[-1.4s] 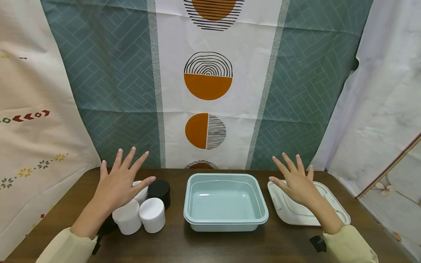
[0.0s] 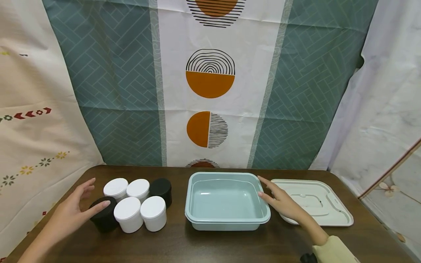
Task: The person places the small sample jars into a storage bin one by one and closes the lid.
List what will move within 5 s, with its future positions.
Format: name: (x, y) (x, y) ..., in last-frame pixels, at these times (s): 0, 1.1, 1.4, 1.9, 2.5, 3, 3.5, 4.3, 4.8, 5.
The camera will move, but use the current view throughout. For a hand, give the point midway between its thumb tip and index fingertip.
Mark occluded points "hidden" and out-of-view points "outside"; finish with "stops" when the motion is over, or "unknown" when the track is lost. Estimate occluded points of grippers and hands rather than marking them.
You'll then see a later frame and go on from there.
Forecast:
black round jar: (105, 216) (104, 215) (101, 213) (95, 201) (117, 186) (149, 179) (183, 180) (232, 197) (245, 204) (248, 205)
left hand: (98, 191) (102, 207) (98, 204) (96, 192) (116, 177) (147, 172) (182, 173) (232, 192) (246, 202) (249, 204)

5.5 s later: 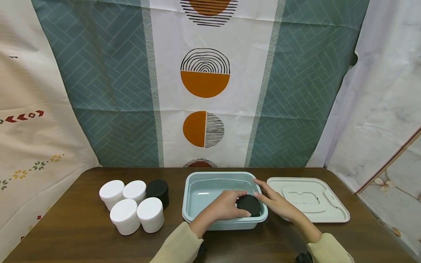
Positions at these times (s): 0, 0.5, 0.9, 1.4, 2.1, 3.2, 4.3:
white round jar: (113, 195) (113, 195) (113, 195) (113, 195) (113, 195) (113, 195) (116, 172)
left hand: (247, 204) (240, 204) (215, 194) (172, 183) (116, 176) (112, 189) (113, 165)

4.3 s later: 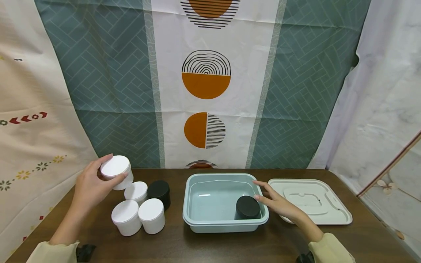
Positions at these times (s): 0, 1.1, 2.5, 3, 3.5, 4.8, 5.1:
white round jar: (118, 172) (185, 171) (231, 192) (232, 195) (239, 193) (242, 191) (242, 191)
left hand: (115, 166) (182, 166) (231, 187) (229, 192) (233, 191) (190, 186) (167, 189)

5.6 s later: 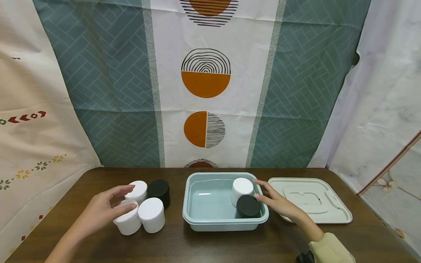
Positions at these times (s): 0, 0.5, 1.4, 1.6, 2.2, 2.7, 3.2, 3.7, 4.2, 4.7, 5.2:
white round jar: (127, 218) (126, 217) (118, 208) (116, 201) (137, 186) (168, 178) (200, 183) (218, 195) (225, 204) stops
left hand: (133, 196) (125, 211) (117, 200) (116, 193) (136, 179) (166, 172) (198, 178) (219, 191) (225, 203) stops

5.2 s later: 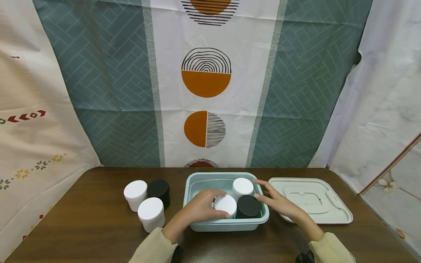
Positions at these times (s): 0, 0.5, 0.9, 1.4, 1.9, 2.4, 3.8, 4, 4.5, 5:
white round jar: (136, 196) (136, 196) (136, 196) (136, 196) (136, 196) (135, 198) (135, 175) (142, 174) (163, 171) (185, 172)
left hand: (226, 206) (206, 191) (176, 182) (144, 178) (134, 187) (135, 192) (134, 169) (140, 167) (160, 165) (183, 167)

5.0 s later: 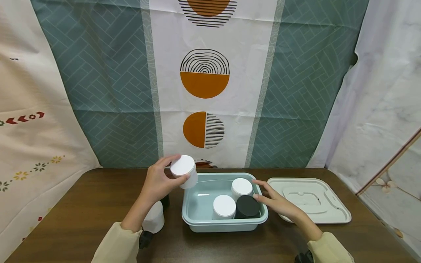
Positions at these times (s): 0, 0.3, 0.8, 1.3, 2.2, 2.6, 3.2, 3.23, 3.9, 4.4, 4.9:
white round jar: (184, 172) (195, 174) (211, 183) (213, 187) (220, 189) stops
left hand: (182, 167) (193, 170) (211, 179) (213, 185) (214, 189) (215, 189) (199, 185) (197, 185) (162, 194) (153, 203) (151, 210)

